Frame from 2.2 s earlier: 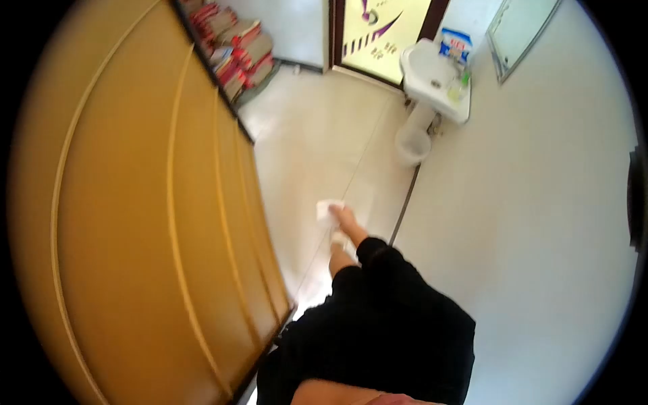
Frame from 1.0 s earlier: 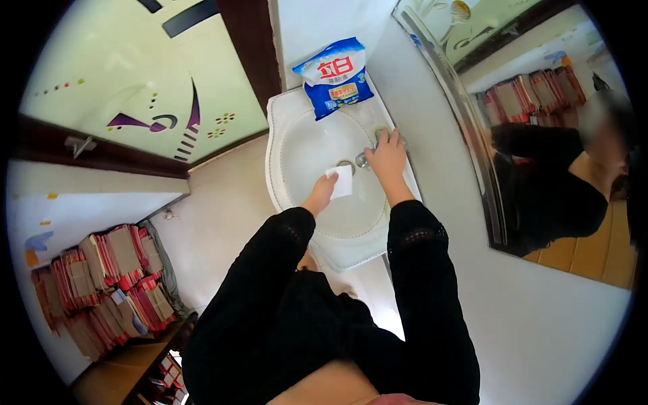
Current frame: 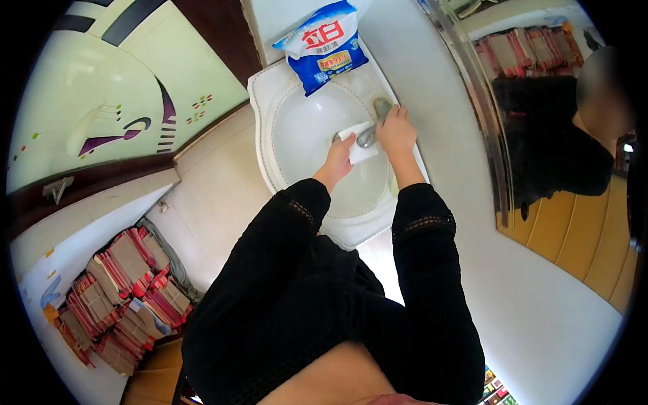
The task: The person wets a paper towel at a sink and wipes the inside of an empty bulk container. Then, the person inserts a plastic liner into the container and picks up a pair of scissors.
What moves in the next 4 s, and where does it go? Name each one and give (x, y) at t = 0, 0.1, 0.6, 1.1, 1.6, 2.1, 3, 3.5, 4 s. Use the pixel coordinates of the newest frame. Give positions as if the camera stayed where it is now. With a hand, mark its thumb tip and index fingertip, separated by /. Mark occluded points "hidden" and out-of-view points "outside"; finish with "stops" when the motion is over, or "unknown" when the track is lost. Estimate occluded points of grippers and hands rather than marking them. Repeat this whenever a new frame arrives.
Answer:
white paper towel: (357, 144) (359, 144) (358, 144) (327, 150) (380, 215) (428, 333) (440, 340) (452, 355) (432, 385)
left hand: (353, 133)/(361, 129) (354, 133)/(361, 129) (354, 134)/(359, 130) (324, 146)/(324, 146) (386, 222)/(390, 213) (427, 330)/(429, 328) (451, 335)/(448, 338) (457, 354)/(452, 355) (435, 386)/(429, 386)
right hand: (381, 124)/(398, 108) (382, 123)/(398, 108) (383, 120)/(400, 104) (372, 176)/(380, 161) (389, 220)/(386, 212) (430, 342)/(432, 335) (415, 335)/(412, 333) (360, 392)/(355, 393) (357, 389)/(352, 390)

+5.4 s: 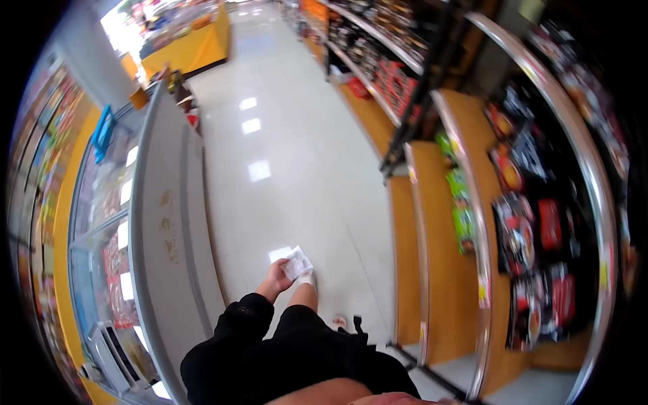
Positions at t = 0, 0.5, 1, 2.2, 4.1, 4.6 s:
white paper towel: (296, 263) (258, 113) (241, 58) (247, 6) outside outside
left hand: (287, 260)/(295, 257) (253, 111)/(260, 110) (237, 57)/(239, 58) (222, 21)/(222, 23) outside outside
right hand: (466, 348)/(466, 342) (345, 159)/(344, 161) (312, 85)/(312, 86) (249, 5)/(248, 6) outside outside

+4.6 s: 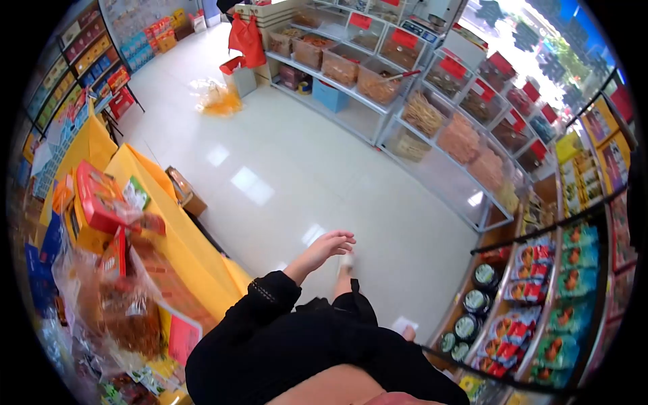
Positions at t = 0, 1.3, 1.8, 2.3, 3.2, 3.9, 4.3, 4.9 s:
white paper towel: (404, 326) (335, 14) (339, 6) (336, 6) (327, 8) (335, 8) (329, 9) (321, 10)
left hand: (340, 236)/(349, 235) (298, 20)/(300, 21) (292, 13)/(295, 15) (287, 15)/(290, 17) (293, 15)/(295, 17) (289, 18)/(291, 19) (293, 17)/(295, 19) (296, 17)/(299, 19)
right hand: (407, 324)/(405, 322) (338, 13)/(337, 14) (339, 4)/(339, 6) (335, 6)/(335, 8) (326, 9)/(326, 10) (336, 8)/(335, 8) (331, 10)/(329, 9) (323, 11)/(320, 11)

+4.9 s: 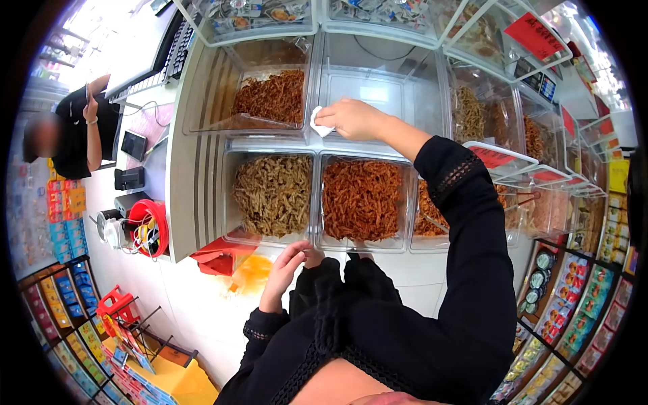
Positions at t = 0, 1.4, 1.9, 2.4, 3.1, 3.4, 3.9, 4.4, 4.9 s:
white paper towel: (321, 122) (388, 124) (400, 111) (388, 144) (356, 68) (334, 84) (327, 80) (325, 91) (327, 56)
left hand: (302, 254)/(308, 244) (304, 248)/(309, 238) (316, 215)/(324, 204) (369, 156)/(365, 145) (337, 136)/(328, 114) (357, 142)/(326, 97) unknown
right hand: (336, 123)/(319, 124) (393, 123)/(388, 128) (412, 106)/(394, 97) (400, 147)/(393, 127) (355, 70)/(353, 73) (332, 83)/(332, 81) (325, 72)/(317, 80) (328, 81)/(321, 92) (334, 49)/(320, 58)

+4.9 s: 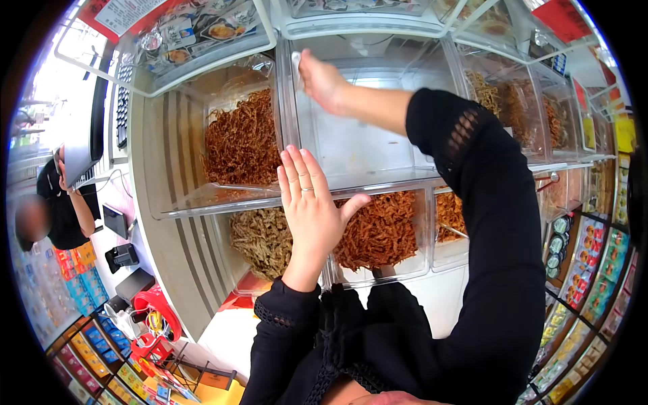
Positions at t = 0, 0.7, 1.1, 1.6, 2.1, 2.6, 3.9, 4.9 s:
white paper towel: (297, 65) (314, 137) (306, 80) (321, 131) (320, 88) (316, 126) (335, 172) (409, 162)
right hand: (304, 53)/(288, 68) (314, 118)/(306, 136) (304, 71)/(298, 84) (320, 131)/(318, 130) (317, 82)/(317, 78) (316, 127)/(319, 128) (339, 170)/(337, 173) (414, 163)/(412, 161)

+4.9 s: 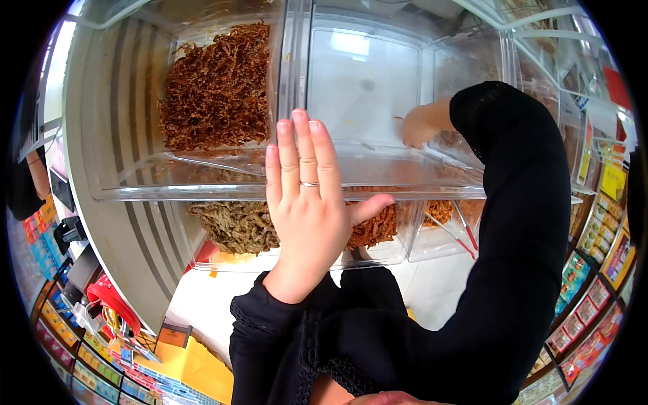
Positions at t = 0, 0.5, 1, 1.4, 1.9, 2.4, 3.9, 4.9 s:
white paper towel: (411, 143) (333, 118) (337, 100) (367, 139) (373, 97) (323, 11) (484, 183) (400, 141)
right hand: (417, 145)/(414, 142) (341, 119)/(335, 122) (341, 100)/(338, 104) (372, 136)/(367, 139) (379, 102)/(370, 96) (316, 20)/(316, 7) (497, 188)/(486, 192) (404, 140)/(394, 141)

